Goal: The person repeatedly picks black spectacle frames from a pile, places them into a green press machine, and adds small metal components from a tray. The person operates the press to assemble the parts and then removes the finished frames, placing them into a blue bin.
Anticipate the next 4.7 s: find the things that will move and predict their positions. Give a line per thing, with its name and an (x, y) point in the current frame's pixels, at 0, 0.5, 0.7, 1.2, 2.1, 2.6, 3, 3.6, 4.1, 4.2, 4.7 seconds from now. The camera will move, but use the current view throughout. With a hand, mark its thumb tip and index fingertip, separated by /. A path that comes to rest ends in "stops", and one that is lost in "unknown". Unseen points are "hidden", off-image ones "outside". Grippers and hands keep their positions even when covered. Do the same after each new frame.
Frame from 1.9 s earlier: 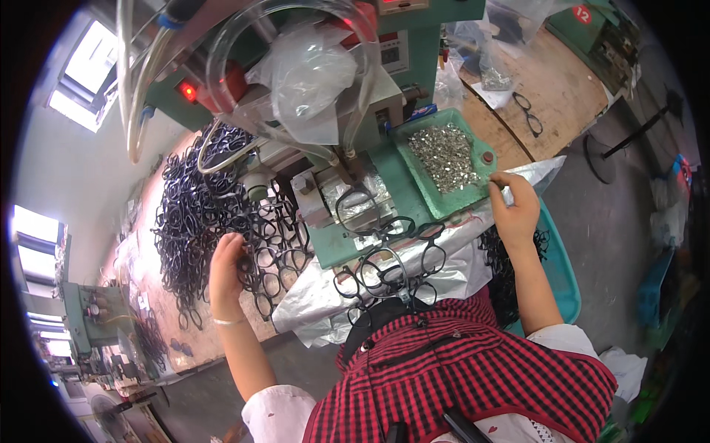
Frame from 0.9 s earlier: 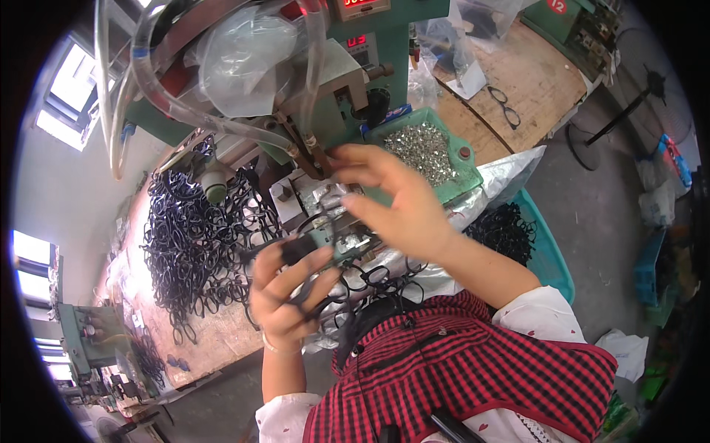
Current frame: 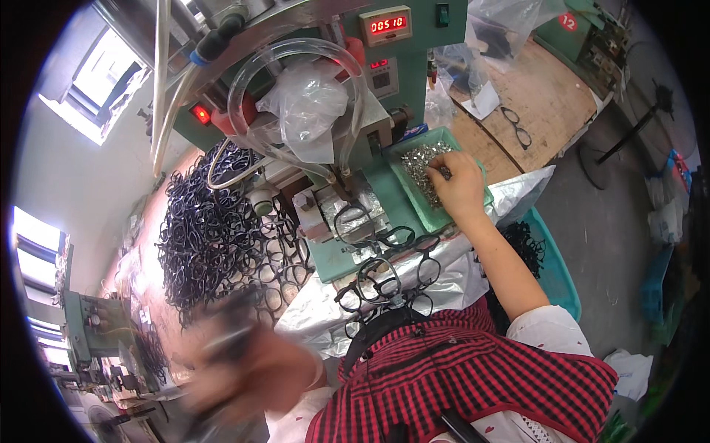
black spectacle frame: hidden (280, 274) (352, 300) (287, 272) (365, 255) (363, 248) (363, 248) (363, 248) hidden hidden hidden
black spectacle frame: hidden hidden hidden hidden hidden hidden (242, 280) (250, 260) (207, 227) (210, 241) (363, 251)
left hand: (212, 398)/(176, 367) (271, 263)/(284, 262) (346, 305)/(359, 311) (263, 262)/(283, 260) (370, 233)/(386, 248) (221, 302)/(207, 293) (245, 282)/(238, 275) (244, 251)/(255, 250) (194, 221)/(215, 214) (215, 235)/(238, 229) (369, 235)/(384, 250)
right hand: (430, 171)/(434, 167) (453, 183)/(453, 177) (457, 190)/(456, 182) (362, 192)/(373, 148) (438, 178)/(439, 168) (449, 171)/(448, 164) (426, 168)/(424, 158) (367, 191)/(369, 163) (350, 202)/(356, 161) (356, 208)/(358, 169) (437, 178)/(437, 171)

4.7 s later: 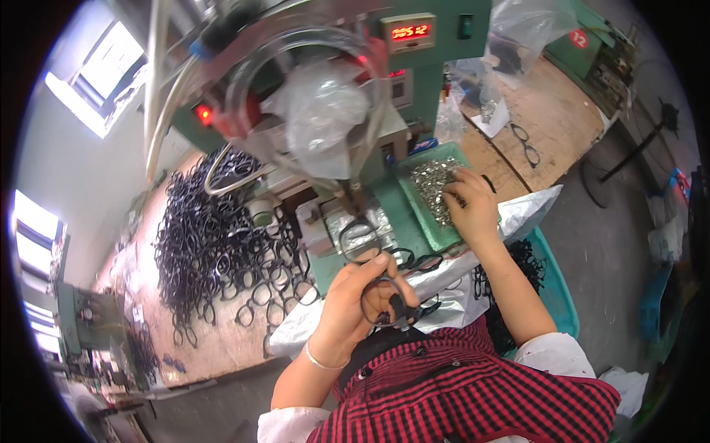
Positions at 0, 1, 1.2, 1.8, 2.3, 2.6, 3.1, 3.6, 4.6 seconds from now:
black spectacle frame: hidden hidden (244, 268) (210, 263) (357, 250) (356, 252) (376, 266) (376, 266) (383, 267)
black spectacle frame: hidden hidden hidden hidden hidden hidden hidden (234, 274) (363, 305)
left hand: (379, 253)/(393, 270) (239, 261)/(235, 260) (255, 263)/(249, 263) (221, 262)/(212, 236) (376, 282)/(381, 273) (379, 280)/(385, 273) (216, 287)/(209, 276) (237, 266)/(238, 263) (371, 285)/(385, 302)
right hand: (450, 196)/(450, 188) (468, 203)/(469, 196) (463, 220)/(460, 210) (364, 211)/(372, 170) (448, 200)/(450, 190) (432, 194)/(432, 189) (434, 185)/(431, 177) (471, 215)/(469, 207) (395, 214)/(392, 185)

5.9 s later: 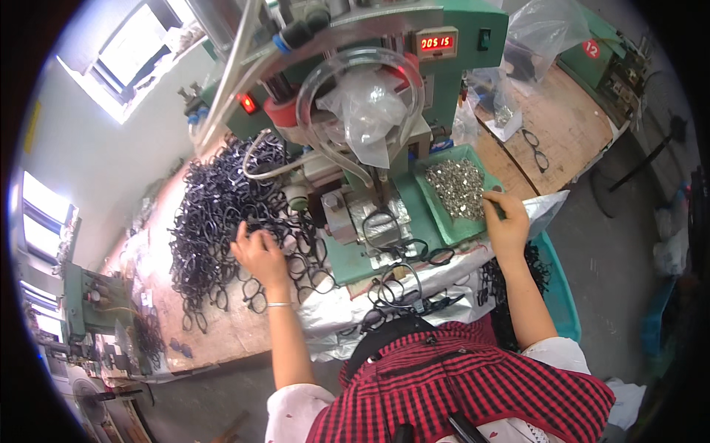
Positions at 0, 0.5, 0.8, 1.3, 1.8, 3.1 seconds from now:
black spectacle frame: hidden (271, 245) (281, 267) (384, 280) (394, 246) (391, 256)
left hand: (264, 231)/(262, 232) (271, 237)/(271, 237) (272, 258)/(294, 256) (392, 261)/(401, 282) (397, 238)/(413, 257) (274, 238)/(279, 242)
right hand: (486, 203)/(488, 196) (395, 195)/(400, 169) (392, 201)/(402, 165) (409, 204)/(407, 173) (452, 197)/(459, 186) (402, 192)/(401, 181)

